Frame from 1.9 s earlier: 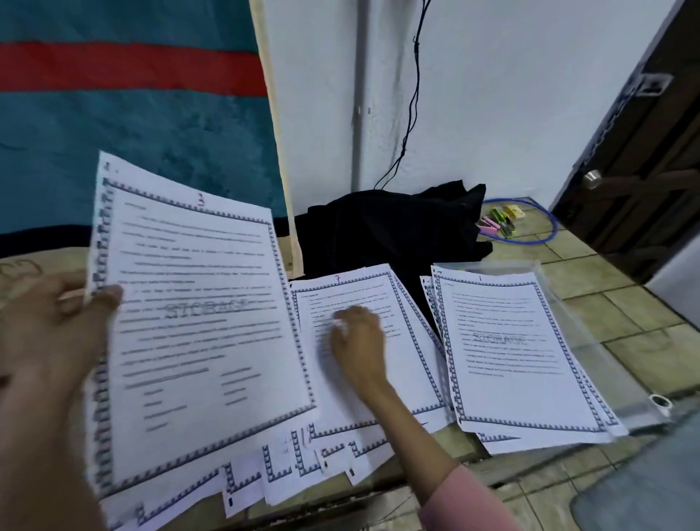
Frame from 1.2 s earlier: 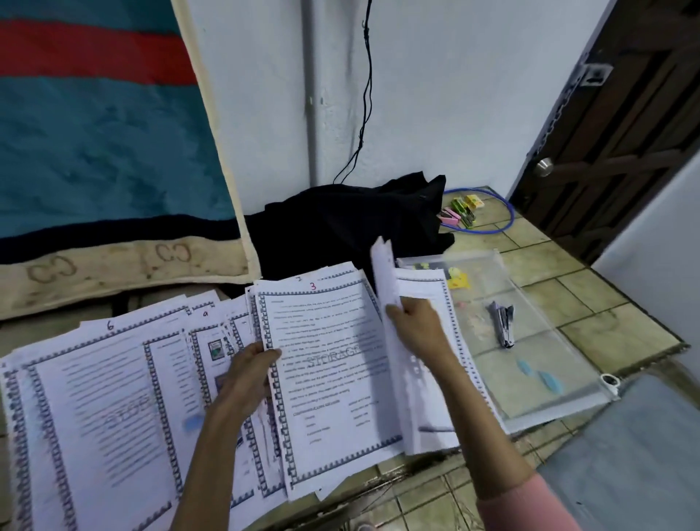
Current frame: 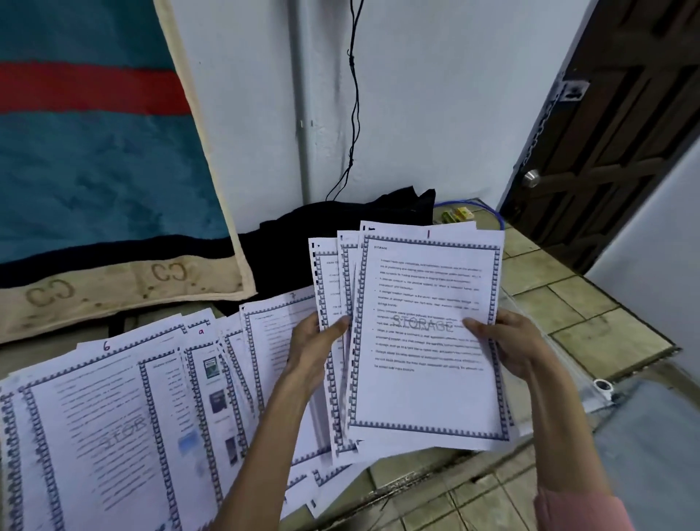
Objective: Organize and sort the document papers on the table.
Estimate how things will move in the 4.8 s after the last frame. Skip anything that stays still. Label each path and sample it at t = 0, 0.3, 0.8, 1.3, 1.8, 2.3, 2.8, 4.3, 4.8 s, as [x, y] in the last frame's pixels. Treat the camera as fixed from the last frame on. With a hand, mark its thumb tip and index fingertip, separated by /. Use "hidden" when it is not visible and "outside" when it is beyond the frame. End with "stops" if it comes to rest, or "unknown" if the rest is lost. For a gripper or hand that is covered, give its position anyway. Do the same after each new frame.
document stack topped by page 1: [424, 337] [473, 345] stops
text page numbered 7: [284, 372] [284, 372] [284, 372] [304, 368] [286, 378] [314, 380] [298, 376] stops
text page numbered 10: hidden hidden hidden hidden [299, 397] [325, 387] [330, 382] hidden hidden
page 12 with blue table: hidden hidden hidden [174, 394] [174, 394] [174, 394] [228, 411] [231, 404] [240, 395]
left hand: [350, 319]/[347, 307] [411, 324]/[401, 318] [327, 341]/[318, 324] [250, 389]/[257, 375] [295, 345]/[324, 348] [273, 337]/[313, 347] [259, 385]/[227, 365] [269, 337]/[286, 339] [257, 373]/[243, 370]
right hand: [463, 328]/[459, 312] [508, 324]/[516, 290] [477, 299]/[492, 275] [313, 375]/[319, 352] [299, 331]/[303, 342] [314, 338]/[326, 329] [322, 349]/[304, 307] [302, 360]/[299, 355] [326, 345]/[299, 309]

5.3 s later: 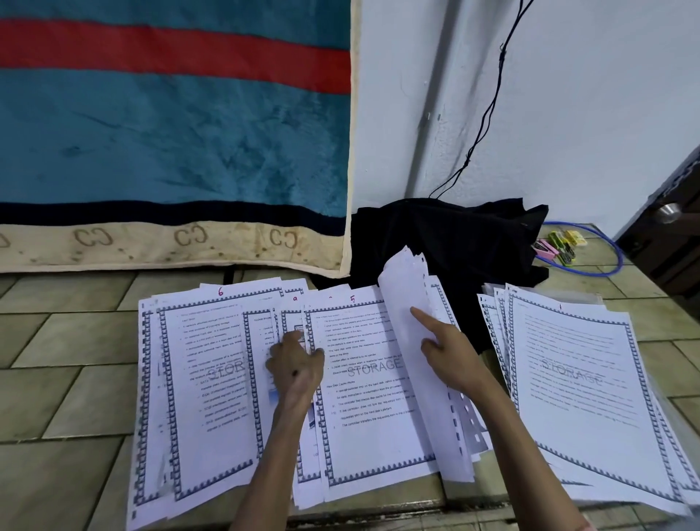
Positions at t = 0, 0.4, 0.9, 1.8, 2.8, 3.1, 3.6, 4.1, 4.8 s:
text page numbered 7: [437, 367] [441, 365] [437, 353] [422, 347] [441, 350] [433, 354] [424, 355] [425, 354] [431, 352]
page 8 with memory card pictures: [295, 372] [295, 372] [295, 372] [295, 372] [295, 372] [336, 383] [330, 375] [355, 376] [367, 380]
page 9 with blue picture: [262, 392] [262, 392] [262, 392] [262, 392] [262, 392] [262, 392] [262, 392] [262, 392] [311, 379]
left hand: [316, 348]/[296, 334] [329, 344]/[322, 343] [347, 333]/[348, 336] [351, 354]/[346, 353] [339, 335]/[345, 341] [296, 353]/[294, 353] [326, 328]/[339, 341] [314, 318]/[367, 329] [280, 329]/[279, 334]
right hand: [428, 337]/[413, 302] [425, 340]/[406, 312] [398, 340]/[384, 325] [396, 362]/[383, 334] [394, 347]/[390, 308] [398, 345]/[374, 325] [361, 341]/[378, 364] [344, 327]/[346, 359] [370, 340]/[382, 357]

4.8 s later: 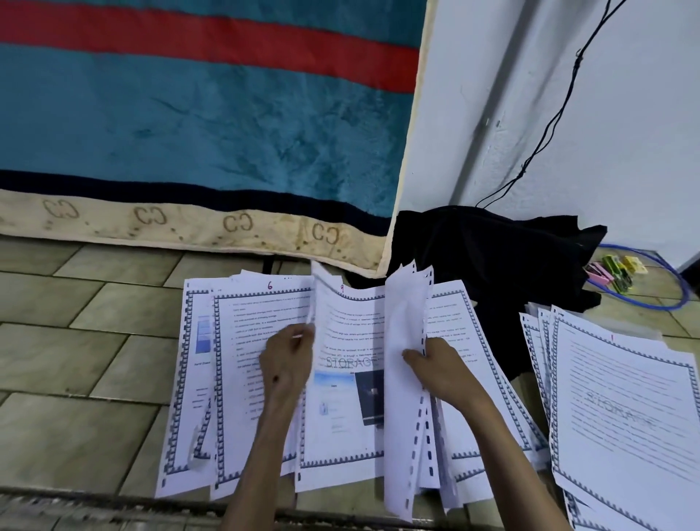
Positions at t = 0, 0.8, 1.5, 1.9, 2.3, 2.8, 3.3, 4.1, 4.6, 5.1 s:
document stack topped by page 1: [629, 422] [629, 422] [629, 422] [629, 422] [629, 422] [629, 422] [629, 422] [629, 422] [675, 437] [670, 434]
page 4 with hard disk picture: [191, 378] [191, 378] [191, 378] [191, 378] [191, 378] [191, 378] [209, 394] [307, 257] [515, 358] [594, 416]
text page numbered 7: [465, 367] [439, 373] stops
page 8 with memory card pictures: [407, 389] hidden hidden hidden hidden hidden [315, 384] stops
page 9 with blue picture: [345, 378] [320, 383] hidden hidden hidden hidden [256, 392] stops
text page numbered 6: [252, 378] [268, 375] [320, 359] [308, 358] [338, 359] [335, 359] [270, 382] [212, 374] stops
page 14 with card reader pictures: hidden hidden [271, 367] [285, 357] [329, 362] [331, 361] hidden hidden hidden hidden
text page numbered 11: hidden hidden hidden [244, 330] [268, 372] [320, 361] hidden hidden hidden hidden
left hand: [316, 324]/[313, 328] [217, 340]/[208, 333] [235, 353]/[220, 338] [272, 331]/[272, 322] [278, 342]/[271, 328] [309, 297]/[342, 321] [203, 351]/[188, 349] [257, 166]/[242, 190] [449, 294]/[446, 287] [534, 347]/[521, 341]
right hand: [404, 347]/[415, 365] [310, 363]/[309, 327] [333, 344]/[338, 315] [318, 332]/[313, 295] [347, 330]/[349, 298] [328, 313]/[321, 312] [259, 380]/[270, 351] [467, 334]/[500, 311] [613, 392]/[626, 408] [654, 371]/[671, 398]

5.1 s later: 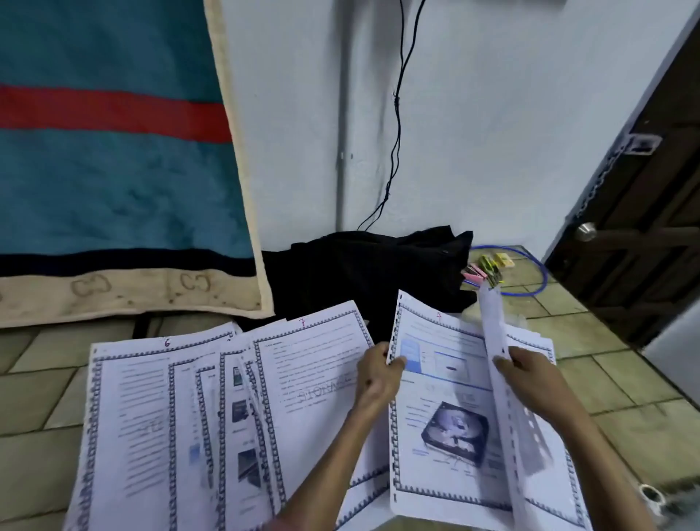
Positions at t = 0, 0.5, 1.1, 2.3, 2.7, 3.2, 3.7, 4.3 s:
document stack topped by page 1: [520, 411] [496, 403] stops
page 4 with hard disk picture: [454, 411] [394, 410] stops
text page numbered 7: [323, 405] [323, 405] [308, 410] [327, 408] [317, 418] [320, 414] [315, 423] [317, 414]
text page numbered 10: hidden hidden hidden [282, 442] [296, 436] [300, 432] hidden hidden
page 12 with blue table: hidden hidden [125, 441] [125, 441] [125, 441] [149, 448] [170, 443] [200, 436]
page 15 with blue pictures: hidden hidden hidden hidden hidden hidden [237, 454] [255, 446]
left hand: [405, 356]/[398, 352] [261, 406]/[241, 381] [196, 437]/[184, 398] [246, 392]/[259, 395] [240, 375]/[269, 397] [215, 396]/[225, 389] [273, 385]/[291, 375] [206, 414]/[202, 394]
right hand: [496, 356]/[509, 378] [327, 417]/[331, 396] [271, 442]/[283, 403] [330, 386]/[310, 366] [293, 397]/[303, 343] [307, 395]/[287, 378] [284, 389]/[282, 373] [317, 386]/[304, 346]

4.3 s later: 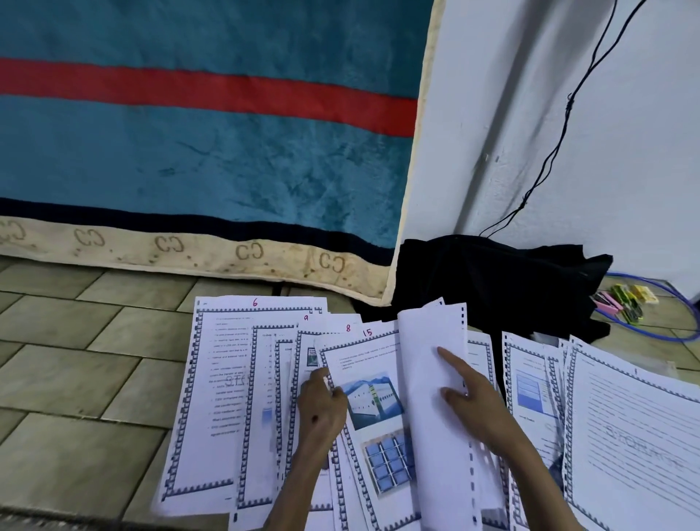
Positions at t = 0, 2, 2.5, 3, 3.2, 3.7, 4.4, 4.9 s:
document stack topped by page 1: [637, 443] [637, 443] [661, 472] [692, 485] [647, 469] [585, 461] [437, 420] [450, 323]
text page numbered 5: hidden [375, 363] [405, 430] [407, 432] [410, 434] [423, 440] hidden hidden
text page numbered 7: [459, 416] [500, 490] stops
left hand: [335, 385]/[328, 366] [322, 293]/[321, 288] [367, 364]/[362, 361] [367, 365]/[364, 361] [371, 365]/[366, 362] [379, 376]/[380, 377] [393, 392]/[390, 363] [399, 338]/[384, 302]
right hand: [444, 386]/[434, 344] [541, 393]/[532, 377] [563, 433]/[581, 406] [655, 430]/[634, 378] [599, 423]/[572, 406] [527, 428]/[511, 403] [504, 389]/[533, 371] [475, 356]/[485, 331]

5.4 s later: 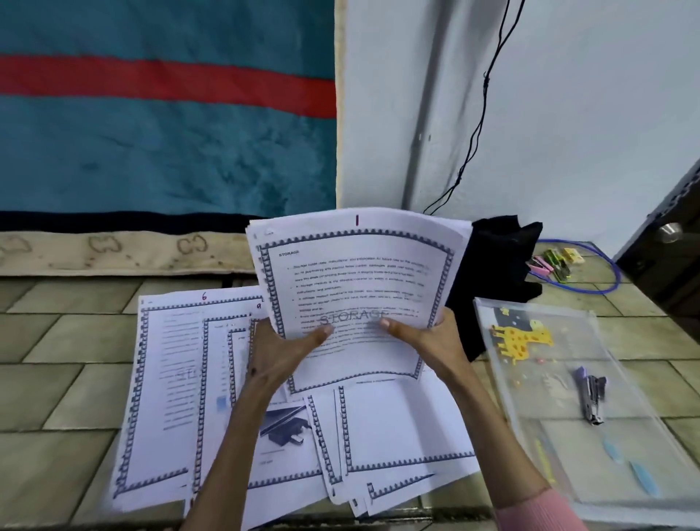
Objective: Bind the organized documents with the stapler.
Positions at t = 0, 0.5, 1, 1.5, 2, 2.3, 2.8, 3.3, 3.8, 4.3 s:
document stack topped by page 1: [355, 307] [363, 305] [365, 316] [376, 310] [385, 379] [395, 366] [397, 378] [400, 388] [404, 380] [401, 382]
small purple stapler: [591, 395] [591, 395] [591, 395] [591, 395] [591, 395] [591, 395] [595, 399] [524, 323] [466, 302] [494, 285]
left hand: [333, 326]/[307, 298] [337, 349]/[317, 330] [336, 364]/[317, 346] [354, 357]/[329, 344] [395, 255]/[388, 271] [403, 254]/[394, 267] [415, 273]/[406, 286] [424, 281]/[419, 294] [428, 277]/[420, 288] [421, 275]/[417, 289]
right hand: [380, 324]/[389, 305] [380, 350]/[392, 328] [383, 357]/[396, 340] [397, 351]/[404, 336] [402, 413]/[409, 387] [465, 293]/[454, 277] [549, 345]/[587, 349] [512, 316]/[519, 304] [433, 305]/[443, 284] [483, 276]/[483, 280]

